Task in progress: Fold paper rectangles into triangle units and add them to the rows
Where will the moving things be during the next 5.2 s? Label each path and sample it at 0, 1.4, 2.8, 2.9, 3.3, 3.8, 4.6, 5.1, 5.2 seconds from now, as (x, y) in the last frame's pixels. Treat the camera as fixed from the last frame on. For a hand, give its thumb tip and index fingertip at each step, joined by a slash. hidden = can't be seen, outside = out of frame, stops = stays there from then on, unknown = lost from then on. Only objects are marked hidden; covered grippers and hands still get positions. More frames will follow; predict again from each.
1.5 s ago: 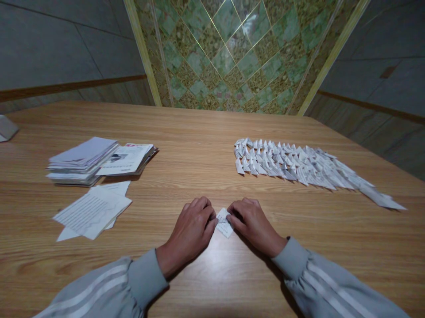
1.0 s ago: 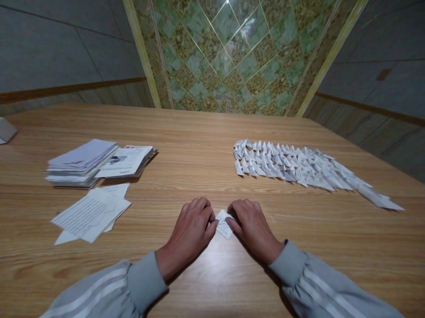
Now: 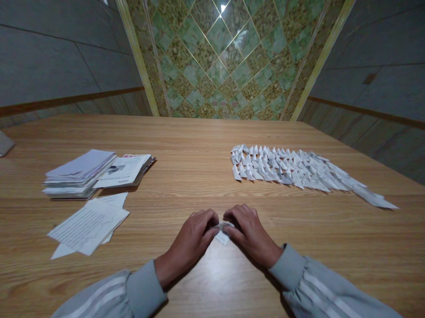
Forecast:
left hand: (218, 227)/(216, 229) (223, 230)/(224, 227) (219, 232)/(215, 235) (219, 231)/(215, 234) (218, 227)/(212, 230) (217, 227)/(215, 226) (224, 229)/(223, 229) stops
right hand: (223, 227)/(226, 226) (233, 217)/(238, 226) (226, 231)/(231, 234) (227, 230)/(231, 232) (230, 228)/(235, 229) (231, 229)/(233, 225) (225, 225)/(227, 228) (226, 229)/(227, 231) (227, 229)/(227, 230)

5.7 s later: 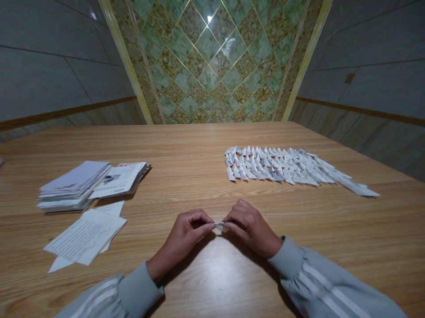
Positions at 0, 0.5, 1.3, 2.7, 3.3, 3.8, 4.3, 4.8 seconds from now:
small folded white printed paper: (220, 226) (221, 218) (218, 215) (217, 222) (215, 222) (219, 228) (219, 231) (223, 229)
left hand: (215, 225)/(213, 231) (212, 215)/(212, 219) (216, 217)/(217, 222) (219, 225)/(214, 212) (219, 222)/(209, 218) (224, 230)/(225, 232) (225, 234)/(223, 245) (225, 234)/(226, 241)
right hand: (223, 222)/(227, 228) (232, 213)/(234, 221) (222, 226)/(223, 233) (227, 223)/(222, 220) (225, 223)/(222, 222) (222, 222)/(225, 228) (220, 225)/(224, 233) (220, 223)/(224, 228)

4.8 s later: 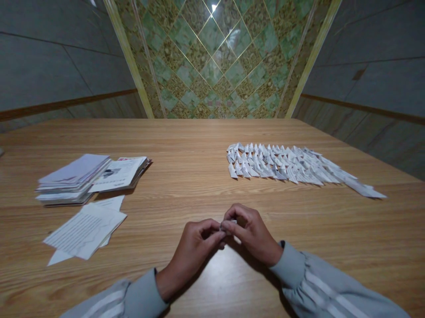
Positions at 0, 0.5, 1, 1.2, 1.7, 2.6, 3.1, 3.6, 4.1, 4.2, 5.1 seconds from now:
small folded white printed paper: (224, 227) (222, 224) (224, 236) (223, 236) (222, 228) (217, 217) (221, 218) (218, 220) (221, 222) (221, 224) (219, 219)
left hand: (227, 232)/(228, 239) (225, 229)/(224, 231) (224, 228)/(225, 231) (222, 226)/(221, 234) (215, 217)/(212, 224) (205, 207)/(202, 212) (217, 220)/(208, 211) (219, 222)/(212, 217) (221, 226)/(217, 214) (223, 228)/(218, 214) (216, 220)/(211, 212)
right hand: (222, 221)/(226, 226) (223, 223)/(227, 229) (224, 227)/(225, 232) (223, 228)/(225, 233) (225, 220)/(228, 225) (226, 228)/(222, 225) (226, 220)/(230, 223) (225, 222)/(226, 225) (223, 226)/(225, 227) (221, 230)/(226, 232) (229, 220)/(232, 226)

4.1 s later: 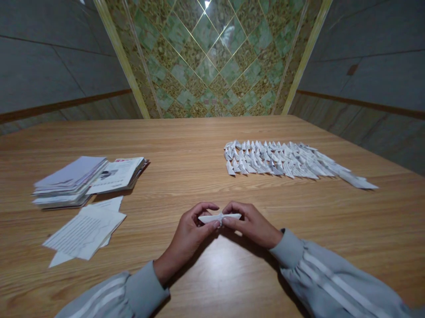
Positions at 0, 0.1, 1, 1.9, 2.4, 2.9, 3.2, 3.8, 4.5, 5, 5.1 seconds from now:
small folded white printed paper: (220, 218) (220, 219) (218, 215) (220, 214) (223, 213) (283, 164) (293, 170) (290, 182) (288, 172) (285, 170) (284, 170)
left hand: (220, 222)/(216, 210) (222, 223)/(217, 210) (215, 216)/(210, 209) (212, 209)/(209, 211) (212, 206)/(209, 208) (213, 203)/(212, 203) (214, 205)/(214, 205) (213, 208)/(214, 209) (216, 211)/(216, 211) stops
right hand: (222, 221)/(224, 222) (220, 225)/(225, 227) (227, 216)/(231, 222) (226, 212)/(228, 220) (233, 209)/(230, 219) (289, 168)/(286, 170) (301, 175)/(298, 178) (296, 184)/(296, 188) (287, 173)/(286, 173) (286, 171)/(284, 168) (286, 171)/(284, 169)

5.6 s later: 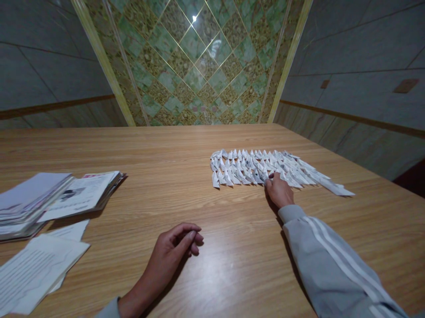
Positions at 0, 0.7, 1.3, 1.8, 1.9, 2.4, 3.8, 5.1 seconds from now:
right hand: (268, 180)/(270, 178) (266, 182)/(270, 183) (267, 180)/(269, 183) (268, 179)/(267, 179) (268, 178)/(268, 178) (269, 176)/(268, 175) (222, 226)/(221, 235) (222, 231)/(217, 235)

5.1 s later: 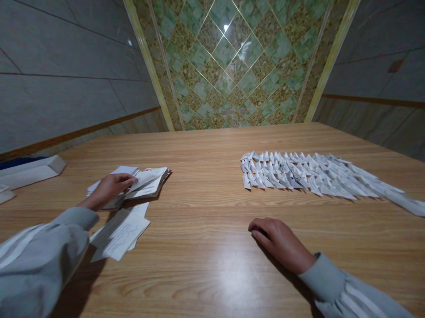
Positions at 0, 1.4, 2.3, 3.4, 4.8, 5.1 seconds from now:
white paper sheet with printed picture and text: (143, 182) (248, 226) (248, 226) (248, 226) (241, 241) (241, 237)
left hand: (140, 180)/(135, 185) (232, 262)/(250, 243) (237, 276)/(250, 241) (238, 277)/(245, 243) (234, 250)/(237, 254) (232, 244)/(234, 248)
right hand: (254, 232)/(249, 235) (260, 230)/(266, 236) (263, 228)/(267, 232) (273, 276)/(259, 240) (256, 247)/(244, 246) (251, 249)/(247, 248)

